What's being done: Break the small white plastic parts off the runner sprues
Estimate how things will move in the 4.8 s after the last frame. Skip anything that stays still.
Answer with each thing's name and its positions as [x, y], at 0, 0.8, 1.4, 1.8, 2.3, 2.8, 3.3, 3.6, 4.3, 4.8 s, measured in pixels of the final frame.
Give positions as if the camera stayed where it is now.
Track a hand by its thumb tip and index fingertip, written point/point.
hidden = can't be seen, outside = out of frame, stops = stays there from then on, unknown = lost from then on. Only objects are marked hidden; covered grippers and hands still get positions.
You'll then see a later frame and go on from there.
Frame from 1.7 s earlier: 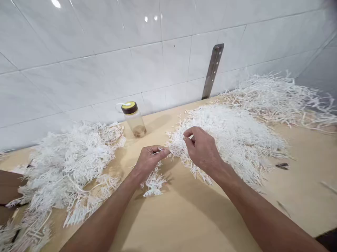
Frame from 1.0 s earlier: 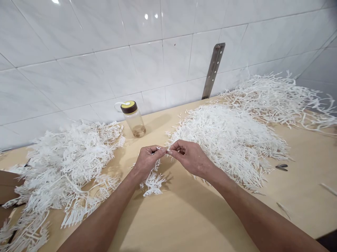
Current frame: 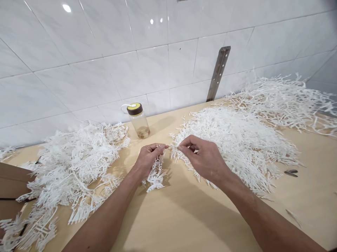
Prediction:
white plastic runner sprue with small parts: [157, 168] [163, 171] [161, 173] [160, 173] [162, 176] stops
left hand: [165, 145]/[167, 147] [172, 151]/[170, 151] [175, 153]/[171, 160] [174, 152]/[170, 158] [176, 152]/[171, 159] [173, 148]/[168, 156] [173, 151]/[167, 158] [177, 155]/[169, 163] [172, 149]/[168, 157] [175, 153]/[168, 161]
right hand: [181, 147]/[181, 151] [175, 152]/[173, 152] [178, 149]/[177, 152] [179, 149]/[177, 154] [199, 135]/[196, 134] [174, 152]/[174, 155] [175, 152]/[175, 156] [182, 147]/[181, 152] [172, 152]/[171, 152] [179, 149]/[177, 154]

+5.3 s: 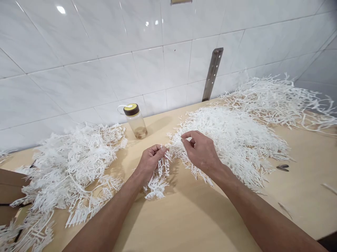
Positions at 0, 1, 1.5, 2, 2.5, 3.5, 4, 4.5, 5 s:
right hand: [186, 139]/[183, 140] [171, 160]/[167, 161] [168, 155]/[167, 158] [169, 155]/[170, 158] [172, 153]/[169, 154] [174, 154]/[174, 159] [173, 152]/[172, 156] [189, 139]/[185, 137] [172, 153]/[172, 159]

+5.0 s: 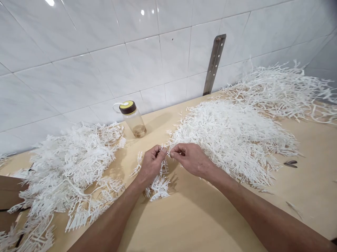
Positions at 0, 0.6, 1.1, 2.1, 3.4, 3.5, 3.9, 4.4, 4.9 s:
white plastic runner sprue with small parts: [163, 171] [156, 168] [161, 166] [162, 164] [162, 158] [166, 155] [167, 150] [164, 153] [165, 152]
left hand: [168, 148]/[163, 157] [162, 146]/[157, 154] [167, 147]/[167, 155] [164, 146]/[164, 152] [156, 140]/[168, 146] [164, 146]/[168, 146] [169, 151]/[166, 153] [166, 148]/[162, 147] [161, 143]/[162, 152]
right hand: [173, 152]/[173, 158] [169, 163]/[169, 169] [176, 150]/[172, 148] [177, 149]/[176, 153] [167, 156]/[175, 159] [168, 152]/[176, 155] [170, 147]/[178, 150] [167, 156]/[174, 158] [170, 149]/[176, 153]

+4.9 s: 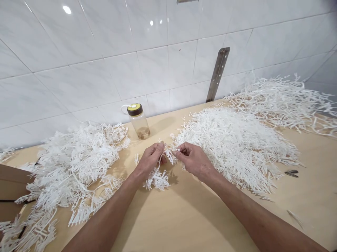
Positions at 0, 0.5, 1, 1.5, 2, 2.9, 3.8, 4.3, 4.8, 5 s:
left hand: [165, 144]/[165, 154] [174, 156]/[167, 159] [176, 159]/[170, 159] [172, 152]/[167, 157] [173, 152]/[166, 159] [174, 153]/[168, 160] [173, 153]/[166, 161] [175, 153]/[168, 161] [173, 151]/[169, 159] [173, 151]/[169, 159]
right hand: [173, 151]/[179, 156] [172, 152]/[178, 156] [170, 154]/[177, 158] [174, 151]/[176, 157] [178, 150]/[177, 155] [194, 139]/[190, 140] [177, 152]/[175, 155] [199, 138]/[197, 139] [176, 154]/[172, 155] [177, 154]/[174, 157]

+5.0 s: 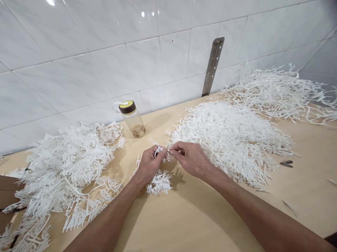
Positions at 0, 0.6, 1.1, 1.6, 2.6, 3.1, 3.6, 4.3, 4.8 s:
right hand: [172, 151]/[170, 155] [179, 145]/[177, 149] [188, 138]/[184, 136] [170, 152]/[166, 153] [189, 136]/[188, 137] [169, 153]/[165, 156] [168, 158]/[169, 160] [163, 160]/[173, 163] [170, 158]/[172, 163]

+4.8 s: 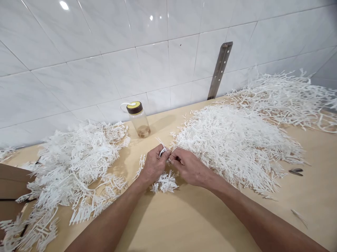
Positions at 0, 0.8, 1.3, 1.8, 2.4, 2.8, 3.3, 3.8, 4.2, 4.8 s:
white plastic runner sprue with small parts: [164, 150] [161, 147] stops
left hand: [171, 150]/[168, 158] [171, 147]/[167, 155] [170, 146]/[166, 155] [169, 149]/[165, 156] [165, 147]/[163, 156] [166, 147]/[165, 157] [167, 148]/[167, 157] [167, 148]/[167, 156] [168, 145]/[166, 152] [167, 145]/[166, 154]
right hand: [175, 159]/[177, 164] [181, 148]/[177, 147] [174, 157]/[175, 163] [176, 162]/[172, 167] [173, 155]/[172, 158] [174, 155]/[169, 157] [177, 157]/[176, 162] [186, 149]/[186, 152] [194, 139]/[193, 138] [175, 152]/[176, 159]

